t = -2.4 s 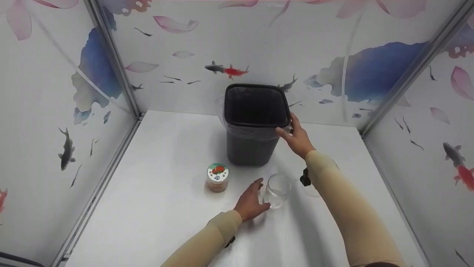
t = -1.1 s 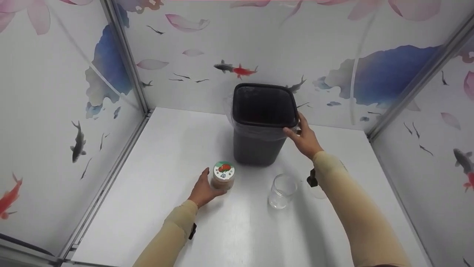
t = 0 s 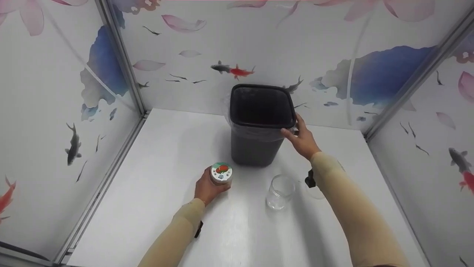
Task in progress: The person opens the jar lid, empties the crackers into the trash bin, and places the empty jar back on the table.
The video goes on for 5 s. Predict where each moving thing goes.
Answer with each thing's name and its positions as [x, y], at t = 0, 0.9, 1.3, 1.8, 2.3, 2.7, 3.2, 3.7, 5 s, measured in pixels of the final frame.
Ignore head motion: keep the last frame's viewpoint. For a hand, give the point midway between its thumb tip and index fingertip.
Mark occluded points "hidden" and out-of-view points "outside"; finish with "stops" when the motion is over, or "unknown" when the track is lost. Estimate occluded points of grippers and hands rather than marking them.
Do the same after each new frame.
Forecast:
right hand: [292, 122] [291, 122] [292, 122] [298, 126] [272, 146] [237, 170] [232, 174] [228, 173] [225, 174]

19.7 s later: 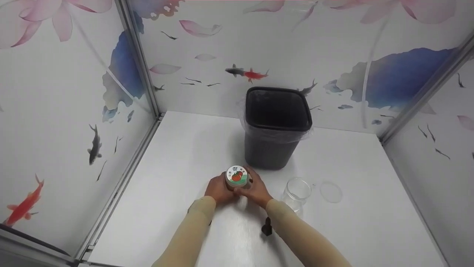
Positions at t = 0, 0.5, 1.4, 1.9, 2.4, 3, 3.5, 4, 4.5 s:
white and green printed jar lid: [237, 175] [236, 175] [255, 178] [261, 182] [256, 188] [256, 191] stops
right hand: [243, 178] [241, 176] [258, 180] [265, 184] [262, 189] [262, 193] [262, 194] [263, 193] [265, 184]

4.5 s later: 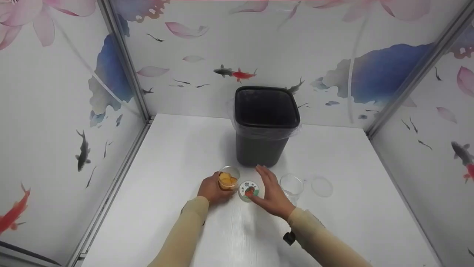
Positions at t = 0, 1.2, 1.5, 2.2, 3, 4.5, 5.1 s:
small clear cracker jar: [229, 179] [229, 179] [229, 179] [216, 165] [229, 104] [252, 105] [253, 105]
orange crackers: [227, 180] [227, 180] [227, 180] [214, 166] [227, 108] [250, 111] hidden
left hand: [232, 183] [232, 183] [232, 183] [220, 168] [228, 106] [248, 102] [256, 99]
right hand: [257, 181] [295, 119] stops

